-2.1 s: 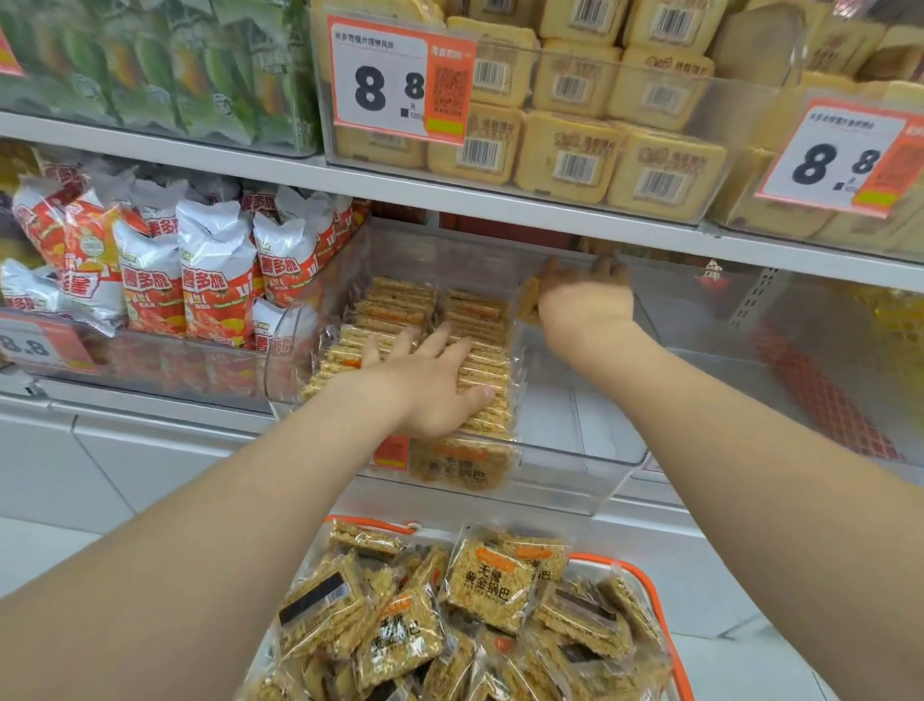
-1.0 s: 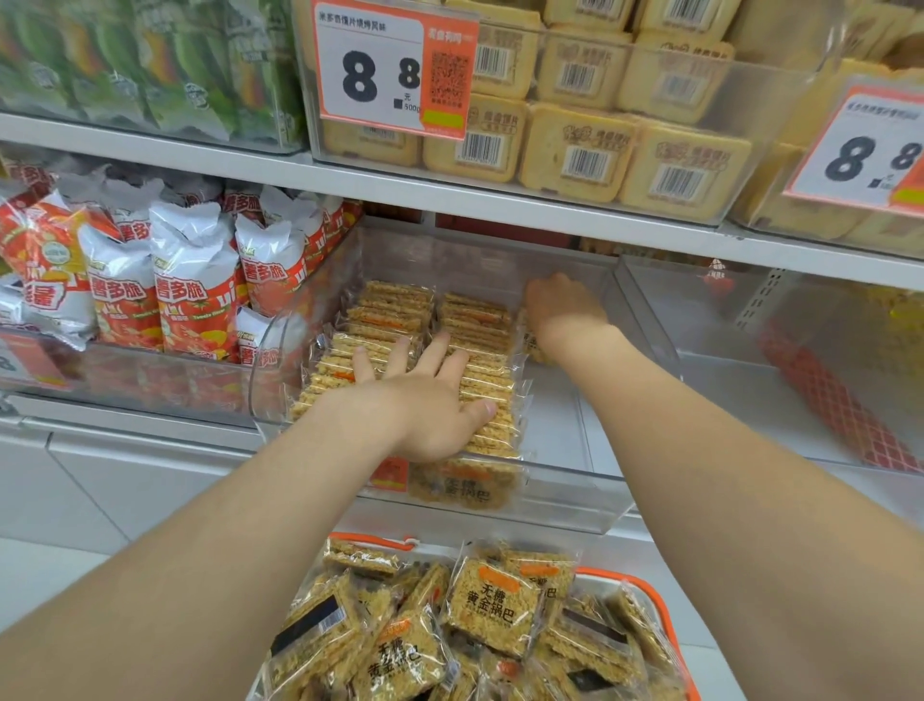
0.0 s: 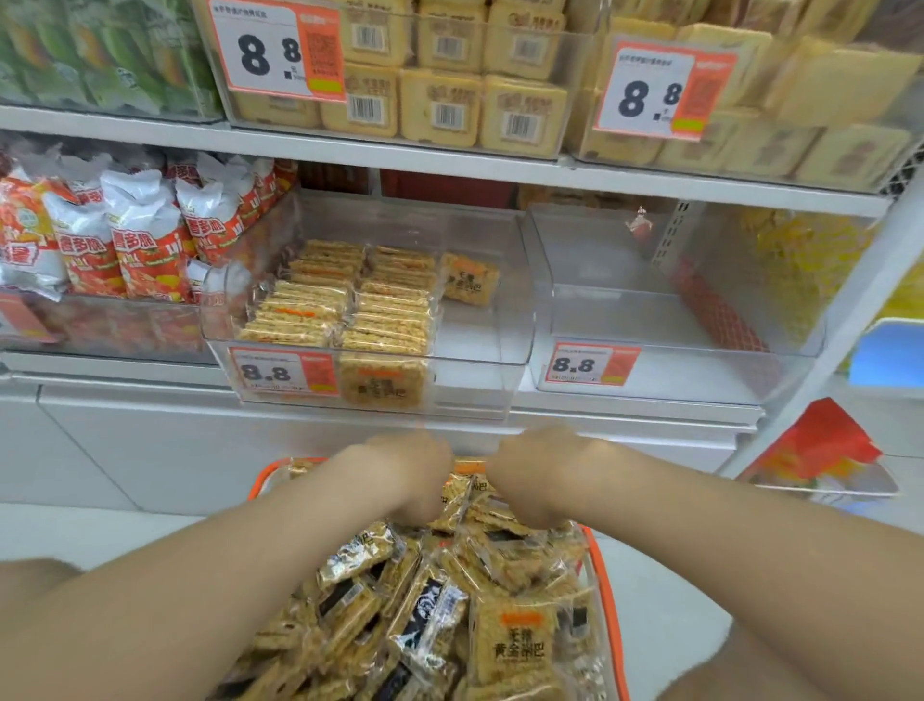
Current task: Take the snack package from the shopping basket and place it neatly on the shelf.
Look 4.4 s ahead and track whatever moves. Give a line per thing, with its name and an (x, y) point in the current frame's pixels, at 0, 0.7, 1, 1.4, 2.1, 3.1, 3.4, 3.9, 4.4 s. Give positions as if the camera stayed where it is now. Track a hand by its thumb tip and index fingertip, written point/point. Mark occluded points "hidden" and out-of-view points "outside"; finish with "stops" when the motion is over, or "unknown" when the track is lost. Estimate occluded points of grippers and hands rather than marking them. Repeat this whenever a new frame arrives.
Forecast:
clear rice cracker packet: (462, 499) (449, 494) (404, 505) (412, 460) (464, 261) (461, 284) stops
left hand: (428, 494)/(411, 498) (406, 491)/(425, 459) (405, 487)/(414, 464) (375, 431)/(405, 410) (407, 330)/(387, 300) (409, 331)/(394, 297) (406, 313)/(384, 301) (432, 463)/(412, 476) (491, 564)/(492, 538)
right hand: (527, 484)/(526, 491) (498, 480)/(487, 482) (470, 450)/(459, 458) (447, 412)/(436, 428) (464, 246)/(484, 241) (478, 277)/(467, 257) (465, 278)/(458, 279) (494, 501)/(511, 515) (515, 476)/(510, 473)

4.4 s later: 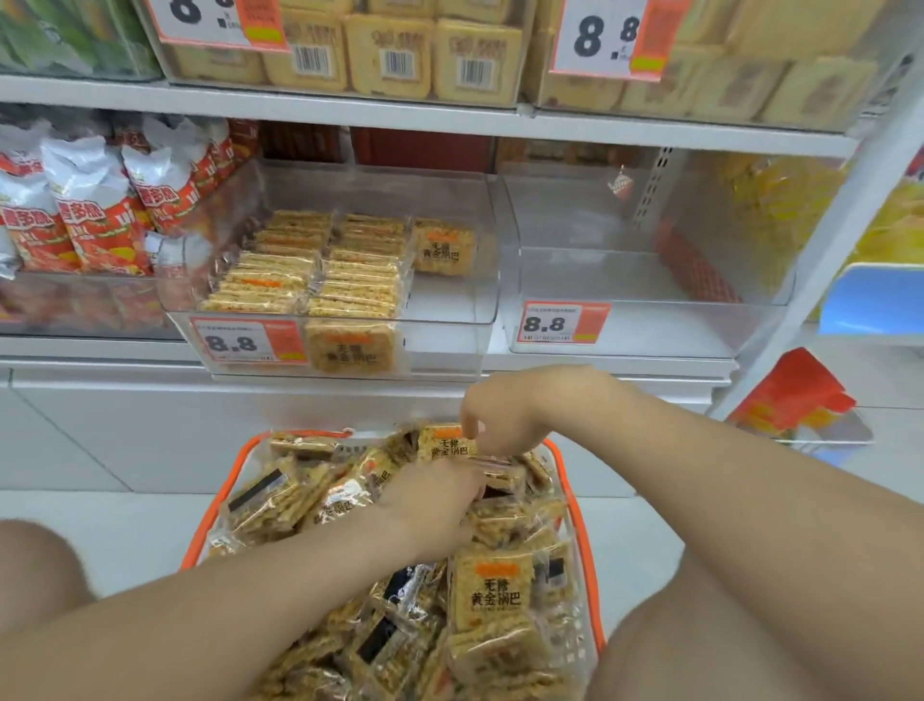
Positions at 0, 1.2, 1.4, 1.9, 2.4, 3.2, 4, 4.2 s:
clear rice cracker packet: hidden (395, 425) (385, 314) (427, 243) (430, 248) (440, 251) stops
left hand: (467, 521)/(469, 498) (352, 322)/(354, 348) (308, 208)/(332, 231) (388, 292)/(368, 266) (390, 292)/(376, 260) (315, 291)/(312, 279) (216, 606)/(270, 531) (230, 552)/(264, 533)
right hand: (487, 436)/(485, 434) (392, 371)/(422, 389) (402, 269)/(427, 311) (441, 228)/(456, 214) (448, 235)/(429, 209) (342, 297)/(353, 293) (340, 532)/(351, 536) (346, 527)/(358, 534)

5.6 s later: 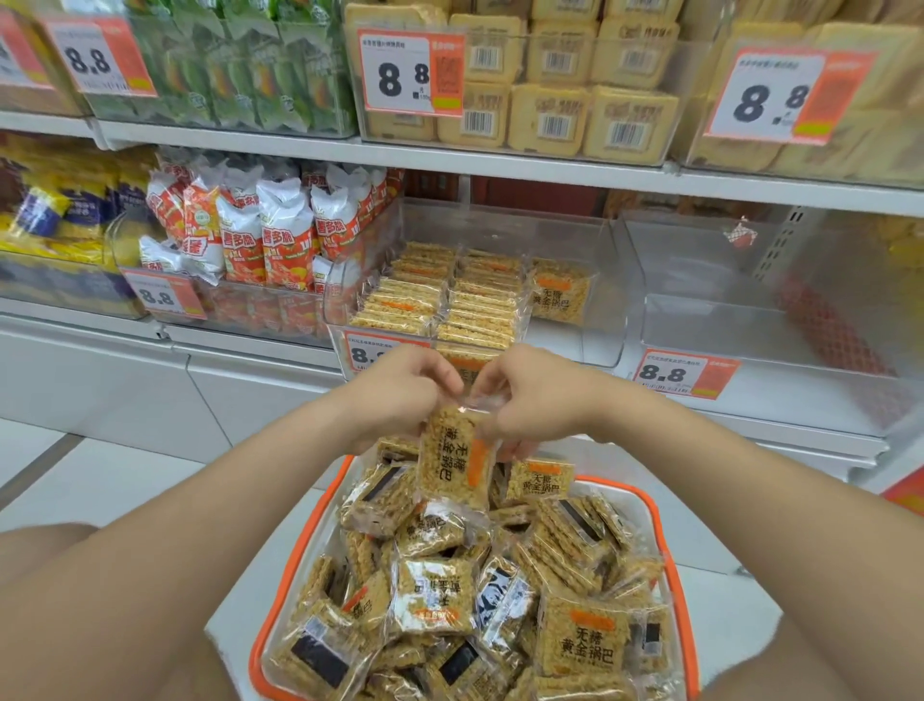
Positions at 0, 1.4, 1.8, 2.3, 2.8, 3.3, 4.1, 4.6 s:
clear rice cracker packet: (456, 457) (535, 279) (535, 290) (559, 305) stops
clear rice cracker packet: (433, 595) (433, 595) (433, 595) (433, 595) (433, 595) (433, 613) (477, 464) (488, 330)
left hand: (430, 402)/(454, 395) (509, 322)/(487, 304) (507, 322)/(489, 305) (477, 332)/(475, 327) (443, 597)/(449, 526) (428, 571)/(441, 545) (484, 444)/(491, 414) (486, 323)/(481, 326)
right hand: (484, 432)/(476, 402) (571, 277)/(556, 265) (566, 296)/(548, 293) (516, 335)/(508, 357) (506, 516)/(500, 516) (503, 509)/(513, 514) (513, 378)/(487, 390) (527, 296)/(503, 295)

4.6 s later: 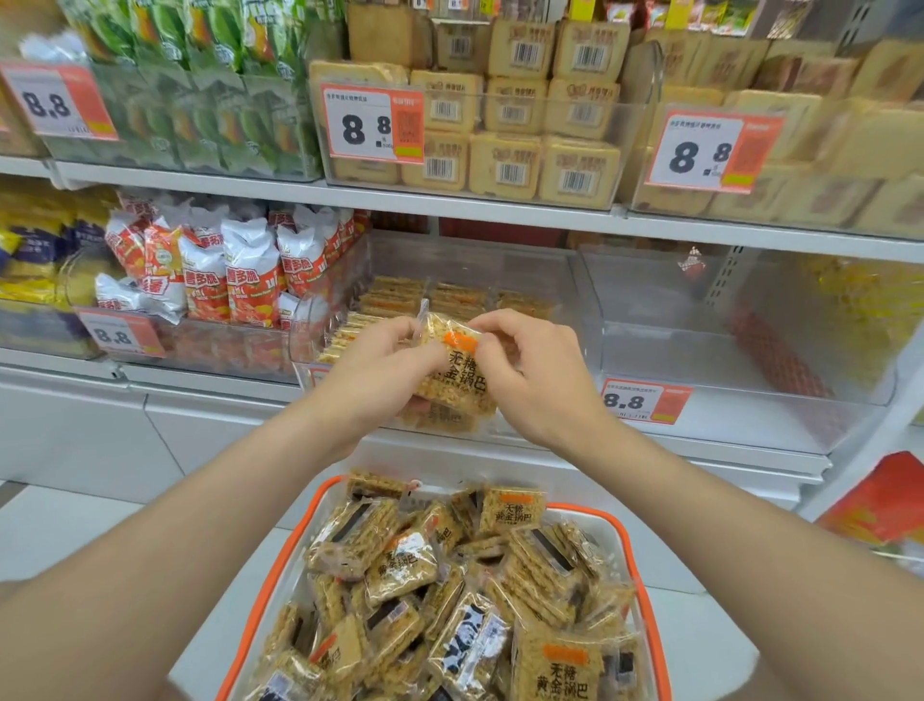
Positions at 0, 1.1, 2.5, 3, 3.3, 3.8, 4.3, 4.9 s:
clear rice cracker packet: (453, 364) (502, 321) (519, 353) stops
clear rice cracker packet: (282, 684) (282, 684) (282, 684) (327, 630) (353, 599) (394, 550) (425, 388) (513, 308)
left hand: (449, 360)/(445, 362) (476, 355)/(476, 328) (426, 436)/(396, 446) unknown
right hand: (488, 333)/(465, 331) (522, 318)/(521, 292) (472, 454)/(483, 461) unknown

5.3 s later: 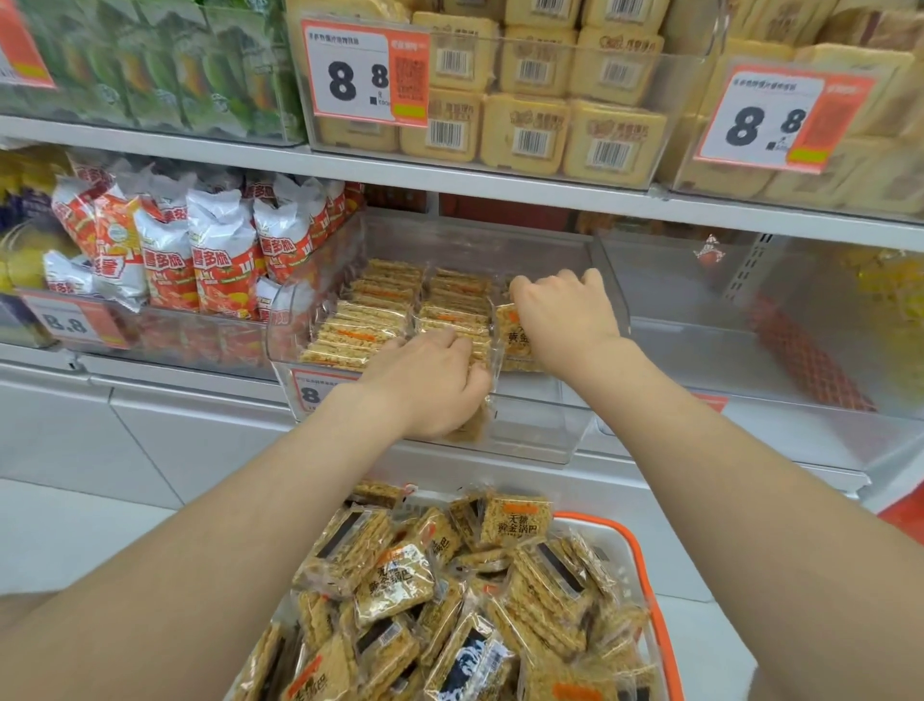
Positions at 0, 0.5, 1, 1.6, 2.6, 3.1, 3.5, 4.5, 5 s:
clear rice cracker packet: (517, 335) (512, 354) (521, 359) (534, 366) (534, 366) (534, 366) (534, 366) hidden hidden
clear rice cracker packet: (346, 546) (346, 546) (346, 546) (369, 532) (435, 465) (507, 296) (524, 314) (522, 355) (510, 358)
left hand: (477, 363)/(457, 365) (478, 361)/(460, 367) (416, 379)/(397, 382) (369, 569)/(355, 512) (418, 424)/(431, 435) (417, 335)/(430, 327) (480, 405)/(463, 352) (522, 386)/(465, 335) (516, 383)/(469, 331)
right hand: (555, 320)/(531, 300) (545, 330)/(519, 329) (488, 382)/(508, 391) (463, 546)/(450, 537) (473, 422)/(442, 437) (538, 279)/(541, 279) (552, 307)/(554, 299) (529, 355)/(539, 331) (531, 333)/(516, 328)

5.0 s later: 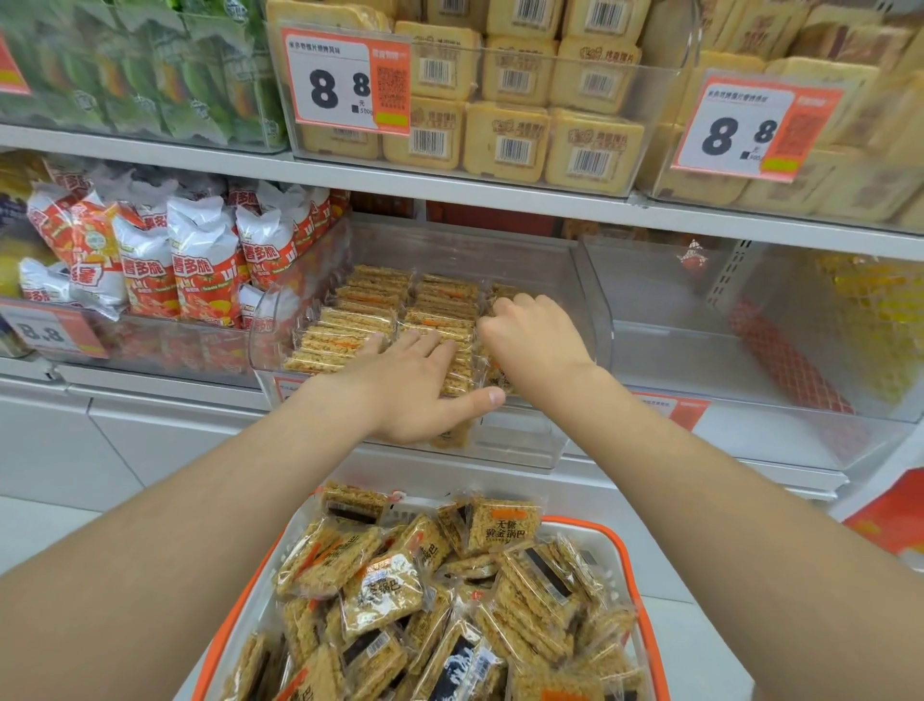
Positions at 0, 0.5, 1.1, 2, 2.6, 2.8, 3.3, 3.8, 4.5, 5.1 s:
clear rice cracker packet: (495, 364) (505, 370) (520, 378) (520, 378) hidden hidden hidden hidden hidden hidden
clear rice cracker packet: (338, 562) (338, 562) (359, 554) (390, 502) (444, 403) (477, 353) (504, 362) (499, 363) (505, 377) (526, 355)
left hand: (500, 389)/(454, 338) (443, 382)/(414, 387) (377, 573)/(339, 569) (377, 453)/(380, 481) (425, 332)/(443, 375) (432, 310)/(449, 341) (481, 430)/(463, 373) (463, 435)/(468, 371) (458, 431)/(469, 369) (427, 440)/(389, 465)
right hand: (515, 339)/(500, 334) (499, 341)/(491, 356) (448, 557)/(444, 560) (417, 580)/(415, 470) (468, 391)/(459, 393) (492, 340)/(484, 326) (521, 343)/(519, 327) (513, 352)/(511, 328) (533, 377)/(530, 359) (449, 443)/(466, 452)

